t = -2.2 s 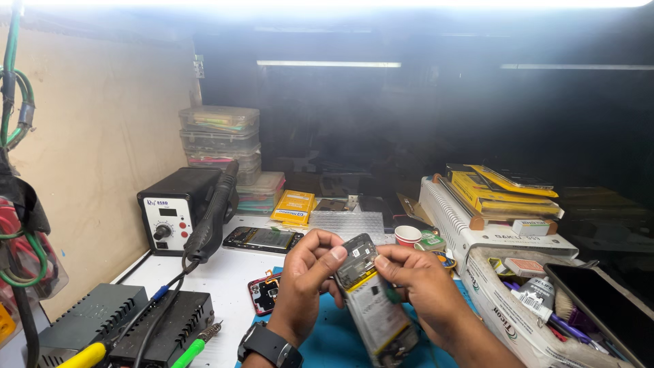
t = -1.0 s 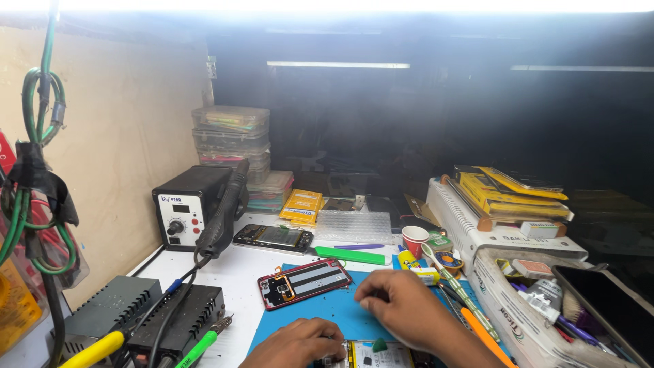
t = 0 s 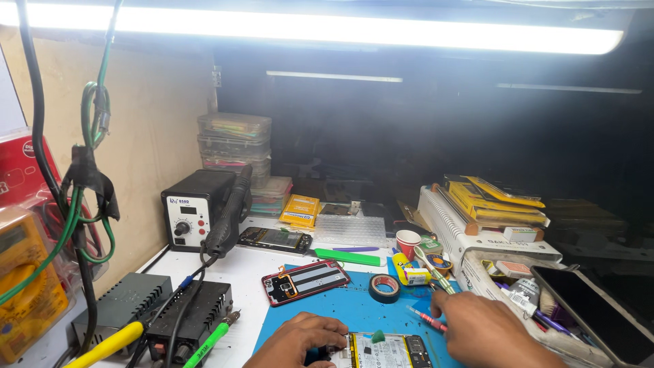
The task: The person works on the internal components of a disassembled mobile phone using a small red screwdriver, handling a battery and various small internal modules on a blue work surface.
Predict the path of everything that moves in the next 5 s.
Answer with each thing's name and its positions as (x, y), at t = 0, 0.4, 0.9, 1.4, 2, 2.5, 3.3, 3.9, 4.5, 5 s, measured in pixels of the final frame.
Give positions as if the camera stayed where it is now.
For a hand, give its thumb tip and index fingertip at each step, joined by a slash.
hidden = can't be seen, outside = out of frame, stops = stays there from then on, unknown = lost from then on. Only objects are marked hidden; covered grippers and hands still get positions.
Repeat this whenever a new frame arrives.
small red screwdriver: (433, 322) (447, 321) (436, 287) (413, 288) (413, 289) (411, 290) (411, 291) (474, 328) (479, 359) (482, 361)
right hand: (456, 330)/(439, 318) (448, 325)/(445, 325) (416, 288)/(427, 272) (407, 287)/(417, 270) (406, 285)/(415, 271) (404, 287)/(414, 274) (403, 285)/(414, 274) (477, 327)/(491, 310) (489, 352)/(497, 339) (491, 354)/(500, 333)

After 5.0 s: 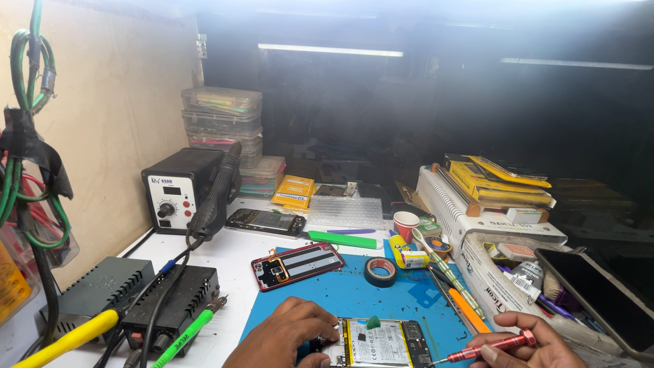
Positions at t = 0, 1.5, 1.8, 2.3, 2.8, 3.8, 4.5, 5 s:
small red screwdriver: (483, 350) (476, 337) (477, 338) (470, 327) (455, 310) (459, 315) (416, 281) (413, 283)
right hand: (493, 343)/(502, 321) (495, 321)/(493, 307) (497, 324)/(493, 308) (488, 313)/(483, 298) (466, 293)/(469, 285) (467, 303)/(473, 294) (412, 273)/(420, 260) (408, 277)/(416, 268)

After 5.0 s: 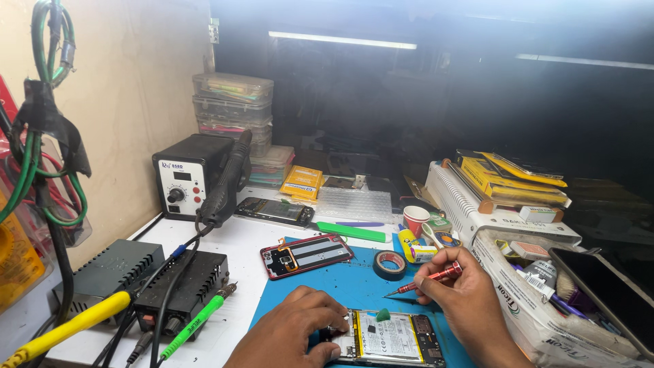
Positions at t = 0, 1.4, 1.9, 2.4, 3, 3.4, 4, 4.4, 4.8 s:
opened phone with yellow-edged battery: (384, 337) (384, 336) (383, 337) (381, 334) (383, 337) (385, 340) (384, 338) (381, 329) (382, 318)
small red screwdriver: (425, 281) (396, 289) (396, 290) (362, 272) (350, 276) (353, 276) (356, 276) (356, 269) (356, 262)
left hand: (341, 351)/(344, 333) (340, 351)/(344, 333) (341, 351)/(343, 334) (335, 351)/(342, 333) (335, 349)/(335, 332) (331, 344)/(331, 337) (331, 341)/(333, 330) (342, 357)/(346, 313) (345, 346)/(341, 303)
right hand: (421, 275)/(429, 266) (398, 288)/(405, 273) (395, 289)/(403, 276) (355, 275)/(352, 252) (328, 269)/(343, 251) (331, 278)/(342, 254) (339, 269)/(358, 244) (348, 287)/(342, 242) (350, 264)/(351, 239)

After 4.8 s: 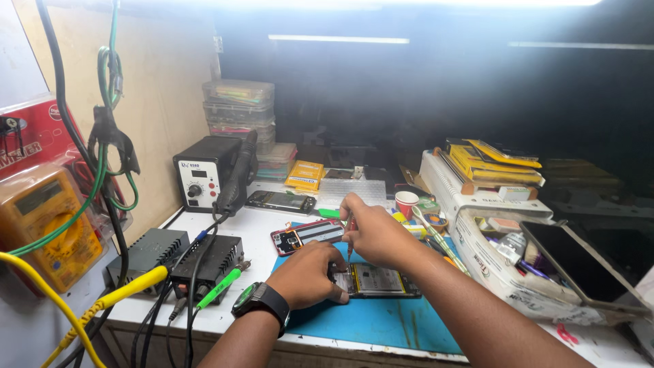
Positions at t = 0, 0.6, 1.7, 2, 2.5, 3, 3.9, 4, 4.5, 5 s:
small red screwdriver: (350, 235) (356, 229) hidden hidden (371, 196) (359, 212) (357, 216) (357, 216) (373, 217) (369, 238)
left hand: (345, 303)/(340, 271) (343, 298)/(341, 267) (347, 298)/(342, 269) (346, 299)/(343, 270) (346, 297)/(343, 273) (346, 297)/(343, 271) (346, 298)/(343, 271) (346, 298)/(343, 272) (344, 294)/(340, 262) (328, 274)/(327, 270)
right hand: (345, 237)/(346, 217) (352, 235)/(356, 214) (356, 229)/(355, 206) (356, 229)/(353, 207) (364, 197)/(374, 185) (353, 212)/(363, 203) (353, 214)/(361, 206) (353, 214)/(361, 206) (367, 215)/(376, 206) (366, 236)/(377, 229)

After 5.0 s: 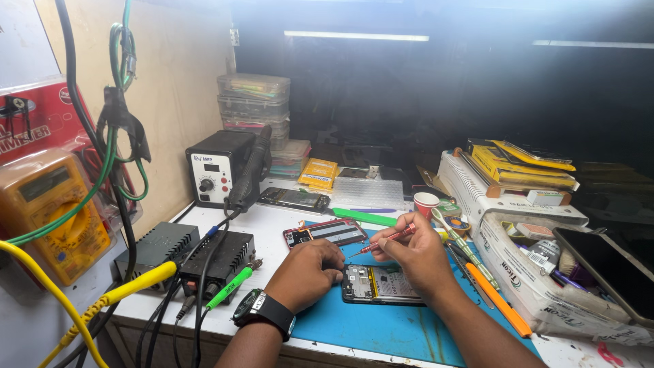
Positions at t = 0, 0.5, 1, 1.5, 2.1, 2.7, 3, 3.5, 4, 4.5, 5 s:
small red screwdriver: (385, 240) (380, 244) (378, 246) (376, 245) (376, 243) (355, 232) (348, 229) (346, 229) hidden hidden hidden
right hand: (382, 238)/(394, 231) (377, 242)/(389, 233) (374, 244)/(385, 235) (372, 245)/(385, 235) (370, 242)/(381, 230) (353, 236)/(354, 223) (343, 234)/(345, 218) (331, 237)/(332, 218) (338, 231)/(353, 216) (334, 231)/(340, 219) (330, 231)/(338, 216)

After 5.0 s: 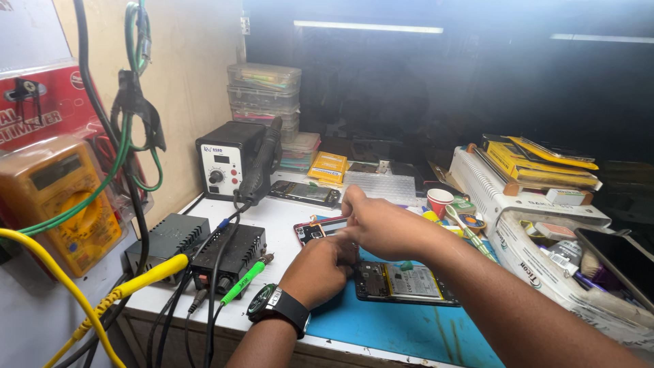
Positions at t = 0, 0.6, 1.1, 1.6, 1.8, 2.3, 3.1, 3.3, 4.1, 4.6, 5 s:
small red screwdriver: hidden hidden (383, 212) (375, 216) (375, 214) (369, 216) (369, 219) (378, 222) (432, 274) stops
left hand: (345, 267)/(354, 260) (346, 270)/(352, 263) (329, 248)/(332, 248) (330, 248)/(332, 248) (329, 250)/(333, 249) (329, 249)/(333, 249) (329, 250)/(332, 252) (330, 250)/(333, 249) (364, 295)/(361, 264) stops
right hand: (343, 229)/(351, 214) (354, 231)/(355, 208) (373, 216)/(388, 204) (365, 217)/(378, 207) (366, 214)/(381, 204) (362, 218)/(376, 206) (363, 220)/(375, 207) (371, 221)/(386, 210) (430, 274)/(447, 262) (427, 277)/(444, 265) (425, 278)/(442, 266)

